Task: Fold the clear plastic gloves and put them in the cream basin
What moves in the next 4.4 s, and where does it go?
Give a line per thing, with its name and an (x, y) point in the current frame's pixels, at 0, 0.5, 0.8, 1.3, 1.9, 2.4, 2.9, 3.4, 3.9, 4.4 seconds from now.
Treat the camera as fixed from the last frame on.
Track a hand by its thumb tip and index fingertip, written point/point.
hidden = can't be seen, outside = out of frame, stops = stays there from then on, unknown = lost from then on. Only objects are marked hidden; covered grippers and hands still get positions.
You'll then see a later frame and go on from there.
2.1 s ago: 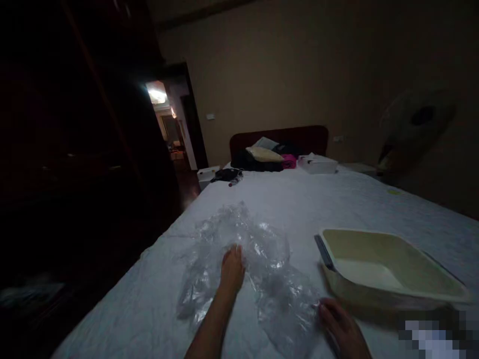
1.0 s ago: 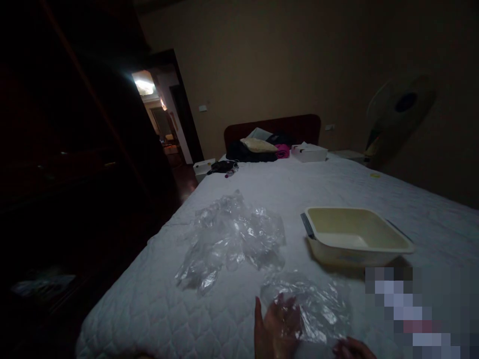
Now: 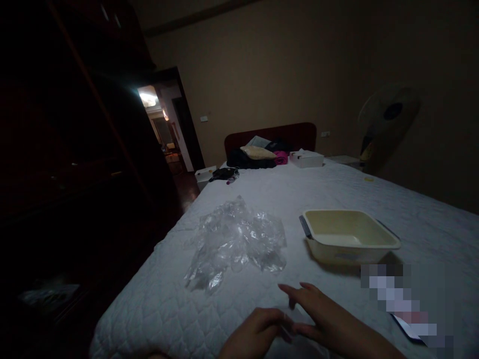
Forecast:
clear plastic glove: (292, 299) (286, 289) (307, 270) (293, 296) (290, 299) (292, 331) (289, 332) (294, 319) (297, 311) (296, 320)
left hand: (285, 324)/(300, 333) (246, 285)/(245, 277) (252, 291)/(264, 280) (267, 281)/(268, 276) (271, 294)/(276, 288) (258, 306)/(258, 313) (272, 315)/(273, 289) (277, 309)/(271, 281) (279, 319)/(272, 286) (258, 310)/(264, 296)
right hand: (296, 326)/(280, 290) (311, 265)/(312, 269) (329, 282)/(334, 290) (314, 305)/(320, 308) (304, 280)/(299, 274) (295, 286)/(291, 276) (290, 308)/(282, 285) (291, 296)/(279, 272) (303, 289)/(293, 266) (308, 274)/(303, 253)

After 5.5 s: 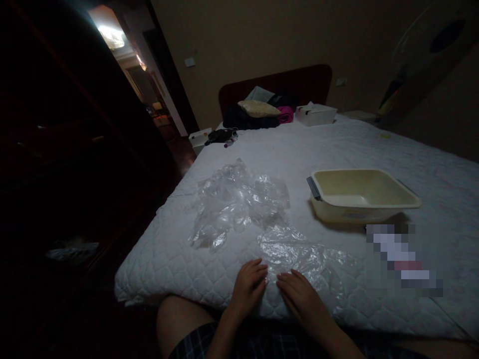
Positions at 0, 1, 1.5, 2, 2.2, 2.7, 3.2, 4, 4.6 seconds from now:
clear plastic glove: (303, 263) (304, 261) (302, 261) (303, 259) (302, 259) (294, 269) (300, 267) stops
left hand: (265, 280)/(269, 274) (270, 268)/(272, 268) (275, 281)/(280, 280) (278, 289)/(281, 276) (274, 288)/(279, 277) (267, 280)/(273, 276) (278, 294)/(284, 284) (282, 296)/(286, 286) (282, 290)/(284, 286)
right hand: (286, 291)/(275, 285) (287, 269)/(283, 265) (289, 258)/(288, 254) (288, 269)/(283, 271) (286, 268)/(279, 269) (299, 266)/(291, 261) (305, 304)/(289, 293) (302, 306)/(292, 302) (303, 293)/(298, 286)

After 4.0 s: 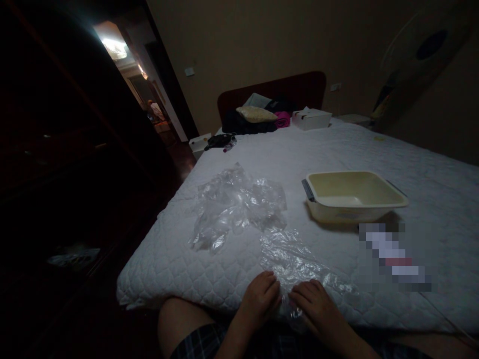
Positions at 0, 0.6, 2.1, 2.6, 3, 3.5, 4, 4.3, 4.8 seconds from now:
clear plastic glove: (296, 268) (296, 265) (288, 262) (290, 266) (290, 267) (288, 265) (287, 264) stops
left hand: (279, 294)/(282, 285) (279, 288)/(281, 285) (281, 281)/(283, 277) (280, 290)/(284, 281) stops
right hand: (298, 303)/(288, 300) (298, 291)/(294, 284) (293, 260)/(290, 261) (311, 309)/(288, 294) (310, 300)/(296, 294) (304, 301)/(294, 295) (299, 285)/(296, 284) (294, 278)/(295, 280) (291, 281)/(285, 277)

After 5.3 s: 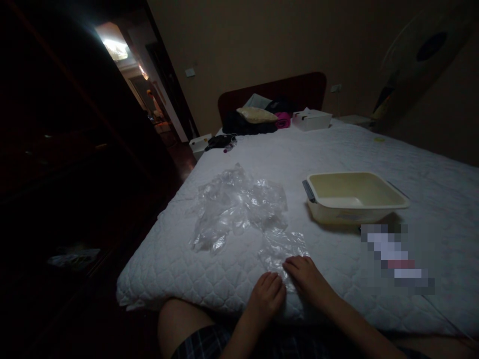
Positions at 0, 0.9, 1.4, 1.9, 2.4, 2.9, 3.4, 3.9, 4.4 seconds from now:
clear plastic glove: (287, 262) (292, 271) (292, 269) (293, 277) (290, 269) (289, 267) (288, 267) (297, 273) (291, 269)
left hand: (283, 292)/(287, 287) (284, 297)/(289, 285) (290, 297)/(294, 290) (298, 317)/(300, 296) (294, 306)/(299, 297) (296, 314)/(299, 295) (299, 309)/(300, 291) stops
right hand: (292, 273)/(282, 268) (316, 274)/(303, 267) (330, 307)/(312, 295) (320, 308)/(310, 298) (313, 286)/(312, 289) (307, 286)/(297, 279) (308, 282)/(297, 276) (343, 297)/(330, 287) (332, 296)/(319, 287)

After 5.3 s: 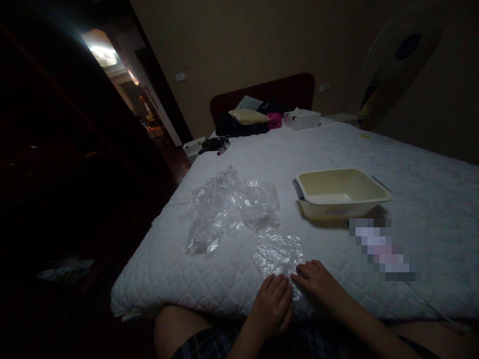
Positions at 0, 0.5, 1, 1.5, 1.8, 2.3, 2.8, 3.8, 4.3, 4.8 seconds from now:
left hand: (291, 307)/(294, 289) (290, 305)/(293, 289) (280, 285)/(284, 277) (257, 247)/(260, 249) (258, 248)/(260, 246) (262, 248)/(258, 245) (259, 251)/(260, 249) (258, 263)/(265, 260) stops
right hand: (301, 279)/(293, 279) (302, 279)/(291, 280) (307, 256)/(300, 253) (296, 247)/(297, 248) (298, 246)/(296, 246) (299, 244)/(298, 245) (303, 247)/(300, 247) (303, 248)/(295, 247) (289, 267)/(280, 256) (296, 251)/(290, 249)

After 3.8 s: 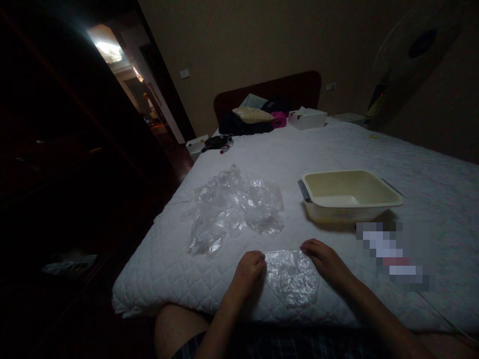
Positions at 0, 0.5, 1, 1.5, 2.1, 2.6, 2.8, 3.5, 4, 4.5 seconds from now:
clear plastic glove: (290, 276) (286, 276) (288, 273) (286, 272) (281, 261) (280, 261) (281, 262) (283, 263) stops
left hand: (261, 265)/(268, 263) (262, 265)/(268, 263) (262, 263)/(268, 260) (260, 262)/(266, 259) (256, 252)/(253, 240) (255, 252)/(252, 239) (257, 252)/(252, 239) (257, 253)/(253, 255) (255, 259)/(254, 256) (255, 259)/(255, 253)
right hand: (308, 252)/(299, 251) (293, 271)/(284, 259) (301, 255)/(294, 252) (298, 250)/(297, 251) (294, 238)/(292, 239) (293, 243)/(295, 242) (294, 247)/(295, 242) (297, 248)/(295, 242) (295, 249)/(295, 243) (295, 253)/(297, 246)

